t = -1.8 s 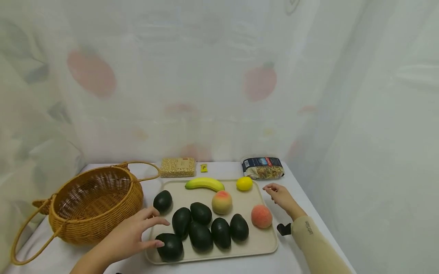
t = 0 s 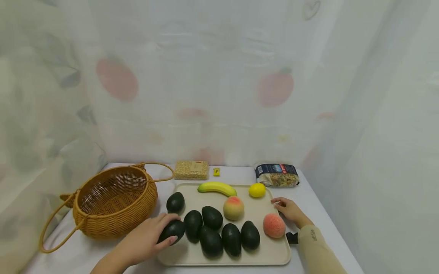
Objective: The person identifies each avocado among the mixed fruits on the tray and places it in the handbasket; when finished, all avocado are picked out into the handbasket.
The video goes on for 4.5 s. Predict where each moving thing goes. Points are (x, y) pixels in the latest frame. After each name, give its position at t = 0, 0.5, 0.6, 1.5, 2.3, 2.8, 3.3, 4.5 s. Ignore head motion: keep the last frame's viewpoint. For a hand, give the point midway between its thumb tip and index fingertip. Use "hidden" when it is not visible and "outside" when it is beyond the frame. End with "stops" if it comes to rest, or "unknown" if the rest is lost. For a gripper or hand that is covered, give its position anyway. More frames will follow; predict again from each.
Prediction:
dark green avocado: (171, 232) (149, 204) (144, 198) (119, 195) hidden hidden (113, 212) (113, 212)
left hand: (175, 229) (151, 199) (145, 193) (123, 190) unknown

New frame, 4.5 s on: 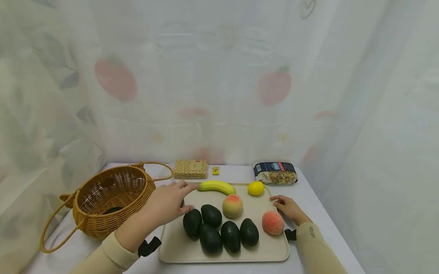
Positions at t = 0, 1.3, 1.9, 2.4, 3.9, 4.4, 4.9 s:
dark green avocado: (211, 239) (213, 241) (212, 242) (212, 235) (190, 201) (170, 186) (144, 173)
left hand: (192, 199) (218, 244) (215, 248) (216, 242) (194, 205) (173, 187) (147, 173)

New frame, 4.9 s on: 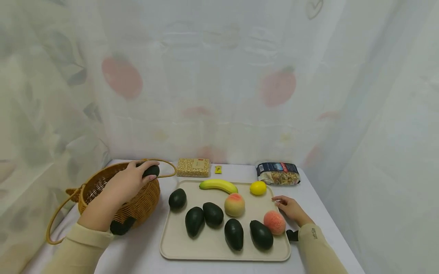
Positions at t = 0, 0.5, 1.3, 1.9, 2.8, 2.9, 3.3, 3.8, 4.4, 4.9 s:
dark green avocado: (147, 170) (130, 172) (125, 185) (122, 195) (120, 192) stops
left hand: (151, 170) (131, 174) unknown

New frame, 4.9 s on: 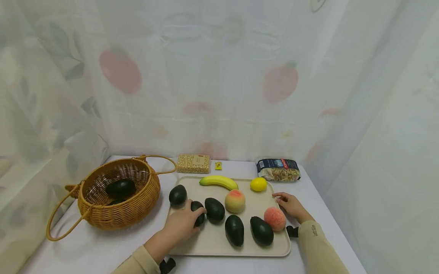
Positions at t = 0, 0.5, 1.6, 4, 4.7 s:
dark green avocado: (196, 214) (194, 210) (165, 179) hidden hidden
left hand: (197, 222) (195, 218) (169, 184) unknown

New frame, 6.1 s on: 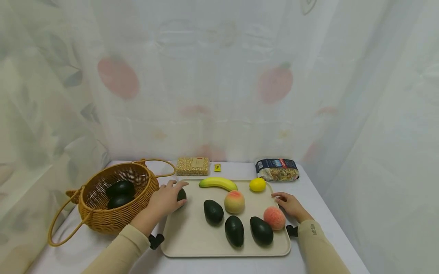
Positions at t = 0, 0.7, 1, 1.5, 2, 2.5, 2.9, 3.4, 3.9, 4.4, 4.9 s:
dark green avocado: (179, 197) (179, 197) (179, 197) (178, 194) (172, 187) (154, 180) (142, 179) (133, 182) (126, 186) (125, 187) hidden
left hand: (182, 193) (181, 202) (180, 202) (180, 197) (176, 187) (158, 180) (146, 177) (134, 181) (127, 185) (130, 185) (153, 177)

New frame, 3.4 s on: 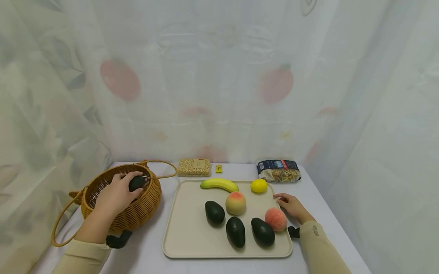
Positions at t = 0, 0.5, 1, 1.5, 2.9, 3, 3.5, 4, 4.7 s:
dark green avocado: (134, 183) (128, 187) (127, 188) hidden hidden hidden hidden hidden hidden
left hand: (136, 182) (129, 186) (132, 186) (155, 178) (214, 212) (215, 214) (216, 220) (216, 221) (215, 218)

